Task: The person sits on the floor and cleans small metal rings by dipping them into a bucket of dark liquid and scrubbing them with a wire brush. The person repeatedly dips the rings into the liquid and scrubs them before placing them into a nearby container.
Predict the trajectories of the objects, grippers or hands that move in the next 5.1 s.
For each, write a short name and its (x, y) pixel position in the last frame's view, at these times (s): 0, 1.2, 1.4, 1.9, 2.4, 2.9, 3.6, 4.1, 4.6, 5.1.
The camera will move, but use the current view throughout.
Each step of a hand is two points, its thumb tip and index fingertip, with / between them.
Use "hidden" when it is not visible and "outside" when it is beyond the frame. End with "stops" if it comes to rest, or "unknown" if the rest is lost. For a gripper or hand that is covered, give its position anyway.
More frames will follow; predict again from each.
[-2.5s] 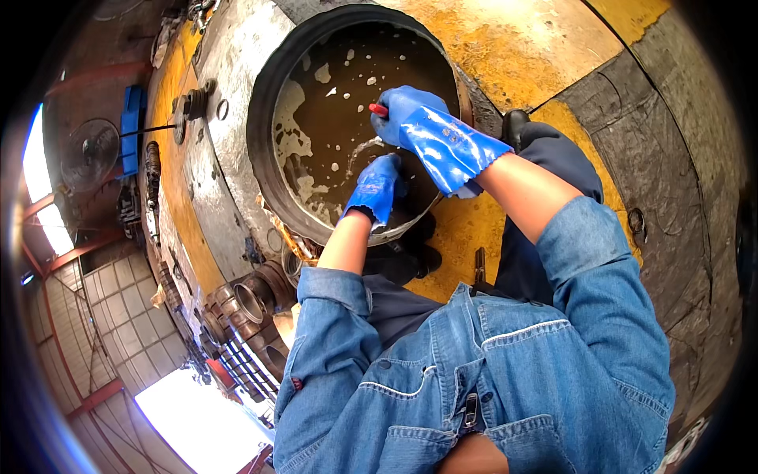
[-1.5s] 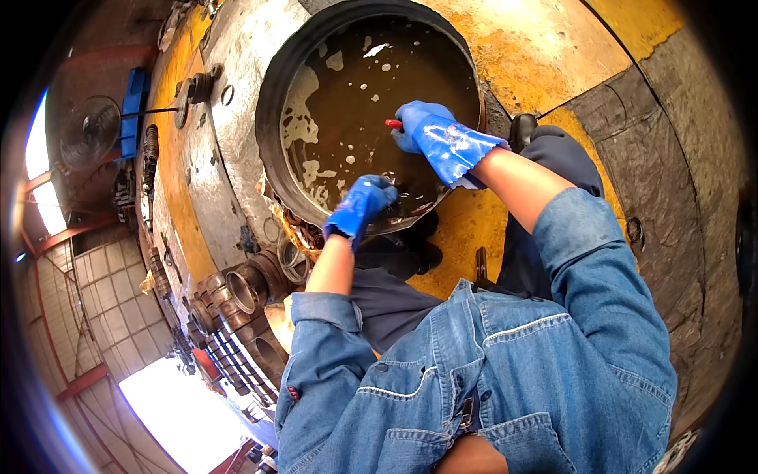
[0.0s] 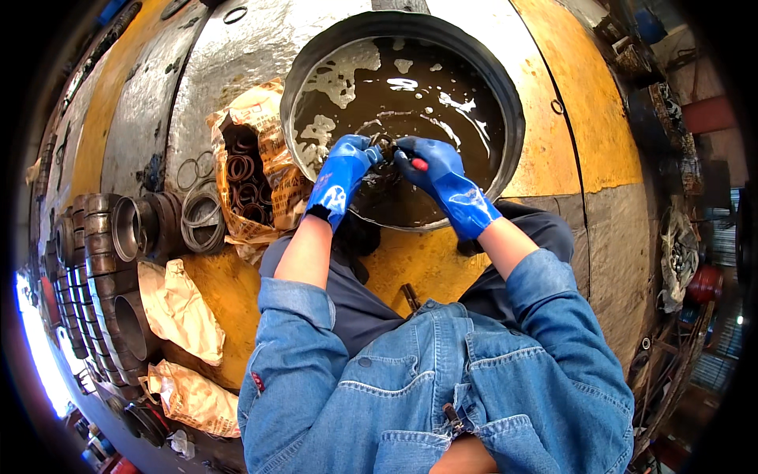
brush with red-tipped black handle: (411, 160) (402, 181) (418, 170) (408, 158) (410, 150) (423, 157) (426, 156) (419, 146) (416, 152) (405, 158)
small dark metal ring: (380, 147) (393, 158) (371, 146) (377, 150) (376, 143) (379, 134) (376, 151) (377, 147) stops
left hand: (380, 150)/(377, 150) (381, 142)/(391, 152) (362, 142)/(372, 142) (374, 145)/(382, 143) (375, 142)/(380, 143) (372, 131)/(377, 129) (372, 144)/(375, 144) stops
right hand: (398, 155)/(399, 145) (410, 176)/(407, 165) (409, 164)/(407, 160) (397, 149)/(394, 137) (402, 144)/(399, 140) (411, 150)/(413, 165) (419, 157)/(420, 154) (407, 144)/(406, 139) (411, 144)/(408, 150) (399, 154)/(400, 158)

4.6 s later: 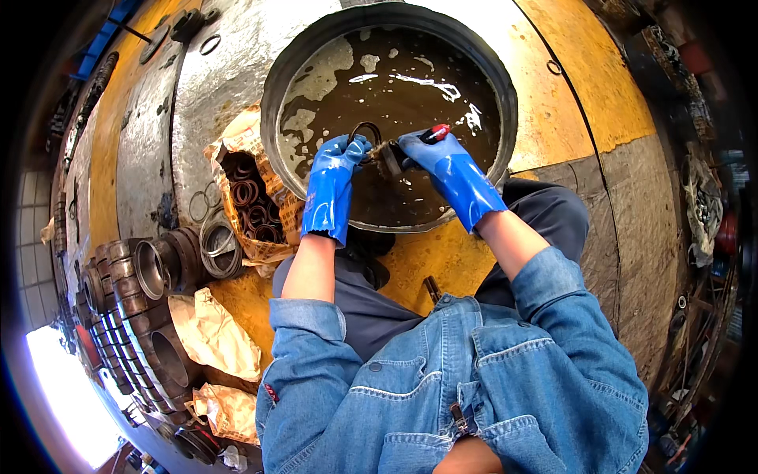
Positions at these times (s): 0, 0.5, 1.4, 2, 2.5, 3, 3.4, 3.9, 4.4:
brush with red-tipped black handle: (410, 147) (398, 155) (448, 171) (441, 169) (441, 173) (420, 177) (414, 179) stops
small dark metal ring: (366, 141) (366, 144) (375, 124) hidden hidden hidden hidden hidden hidden
left hand: (363, 139)/(365, 140) (363, 143)/(367, 146) (370, 135)/(369, 130) (335, 130)/(324, 127) (406, 181)/(401, 174) (396, 188)/(387, 181) (383, 196)/(376, 193) (398, 192)/(391, 197) (385, 202)/(382, 196)
right hand: (403, 140)/(402, 146) (390, 154)/(394, 157) (437, 164)/(437, 156) (432, 165)/(432, 157) (435, 168)/(438, 166) (420, 175)/(424, 169) stops

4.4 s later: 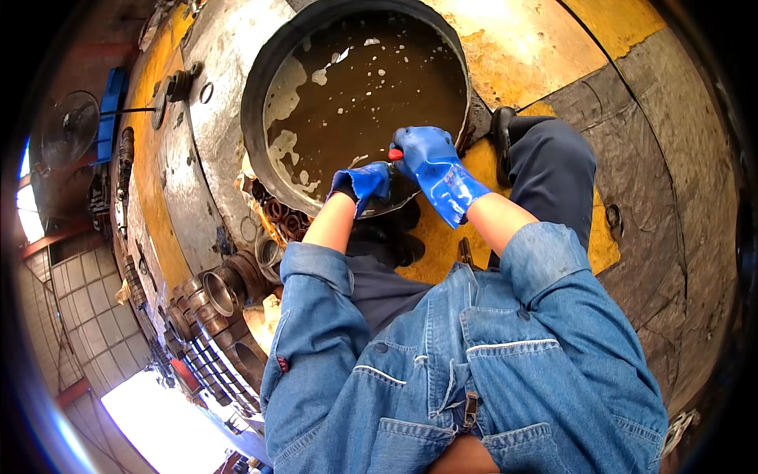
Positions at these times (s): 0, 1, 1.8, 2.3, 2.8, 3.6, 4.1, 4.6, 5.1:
brush with red-tipped black handle: (396, 155) (401, 141) (404, 107) (415, 98) (382, 131) (354, 149) (373, 123) (387, 117) (353, 143)
small copper-brown metal ring: hidden (363, 153) (376, 125) (357, 122) (348, 138) (333, 153) (340, 143) (341, 146) (348, 146)
left hand: (388, 183)/(386, 177) (333, 147)/(340, 130) (367, 142)/(367, 145) (351, 125)/(353, 124) (342, 143)/(355, 147) (332, 151)/(345, 144) (334, 145)/(342, 140) (333, 146)/(341, 141) (329, 141)/(346, 138)
right hand: (399, 153)/(402, 147) (383, 150)/(391, 150) (387, 104)/(388, 101) (393, 96)/(401, 101) (378, 131)/(376, 121) (346, 149)/(341, 142) (362, 131)/(362, 127) (386, 125)/(380, 120) (339, 143)/(355, 148)

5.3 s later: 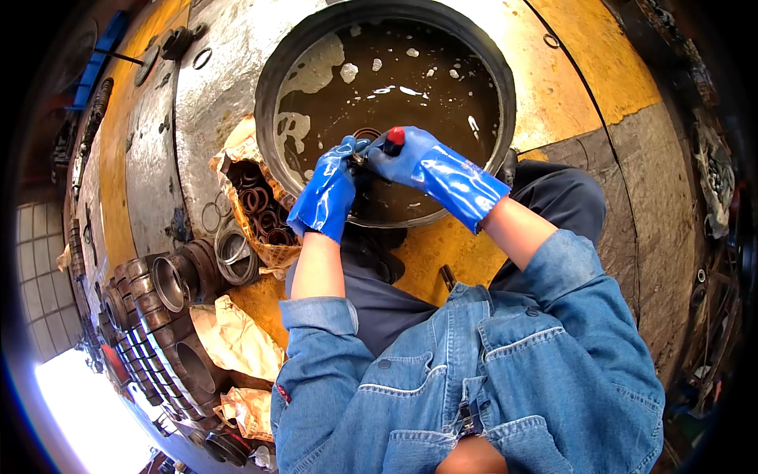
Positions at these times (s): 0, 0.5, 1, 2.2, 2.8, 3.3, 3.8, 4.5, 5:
brush with red-tipped black handle: (381, 148) (417, 127) (421, 134) (437, 165) (434, 162) (425, 169) stops
left hand: (348, 137)/(364, 140) (348, 138)/(363, 139) (358, 135)/(367, 132) (297, 126)/(297, 128) (415, 157)/(405, 150) (421, 175)/(416, 177) (404, 189)/(400, 185) (403, 187)/(402, 182) (402, 208)/(407, 201)
right hand: (374, 154)/(383, 158) (406, 133)/(408, 131) (405, 132)/(407, 141) (425, 164)/(427, 157) (434, 167)/(438, 160) (427, 170)/(431, 160) stops

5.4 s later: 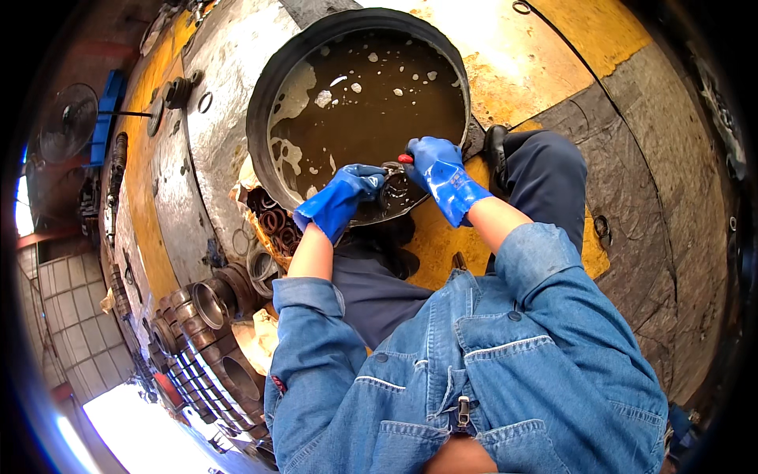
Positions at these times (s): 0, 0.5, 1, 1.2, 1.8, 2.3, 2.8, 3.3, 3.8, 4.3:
brush with red-tipped black handle: (406, 160) (408, 161) (404, 159) (405, 157) (364, 150) (403, 124) (389, 126) (359, 145) (404, 122) (386, 130)
small dark metal ring: (392, 179) hidden hidden hidden (352, 170) (354, 160) (361, 163) (348, 165) (346, 156) (335, 148)
left hand: (383, 178)/(386, 174) (408, 197)/(416, 193) (410, 215)/(406, 197) (404, 214)/(396, 194) (352, 168)/(356, 162) (351, 156)/(356, 157) (355, 158)/(356, 158) (332, 151)/(346, 147) (331, 158)/(342, 151) (326, 148)/(335, 148)
right hand: (408, 164)/(414, 155) (409, 163)/(416, 156) (408, 166)/(415, 156) (409, 165)/(414, 156) (357, 146)/(356, 154) (385, 126)/(398, 127) (376, 125)/(383, 133) (350, 138)/(354, 149) (381, 130)/(385, 125) (371, 132)/(380, 140)

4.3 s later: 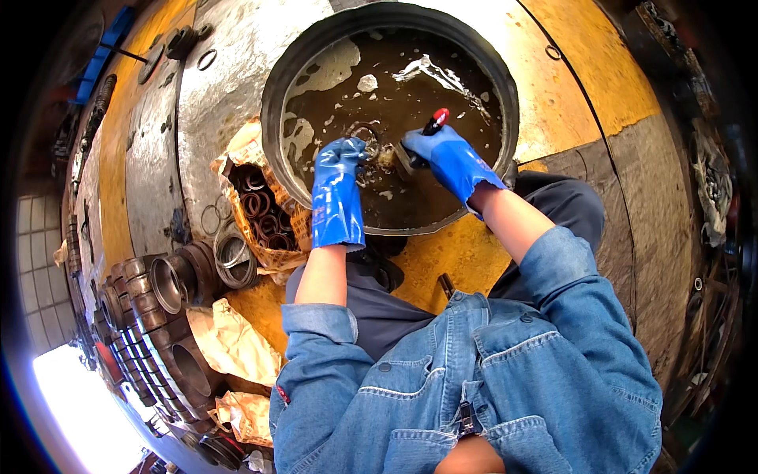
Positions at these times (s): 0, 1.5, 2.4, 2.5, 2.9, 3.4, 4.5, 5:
brush with red-tipped black handle: (419, 139) (411, 144) (416, 150) (411, 144) (418, 150) (411, 141) (406, 144) (386, 160)
small dark metal ring: (362, 142) (371, 153) (388, 136) (381, 147) (390, 159) (374, 150) (363, 148) (367, 150)
left hand: (354, 140)/(361, 142) (364, 151)/(375, 151) (369, 139)/(378, 135) (375, 145)/(373, 135) (379, 159)/(380, 157) (368, 148)/(373, 150) (362, 145)/(363, 146) (366, 147)/(368, 150)
right hand: (405, 136)/(408, 147) (394, 145)/(388, 137) (397, 147)/(405, 155) (398, 152)/(406, 152) (413, 156)/(412, 150) (398, 142)/(394, 136) (398, 142)/(402, 153) (383, 161)/(384, 157)

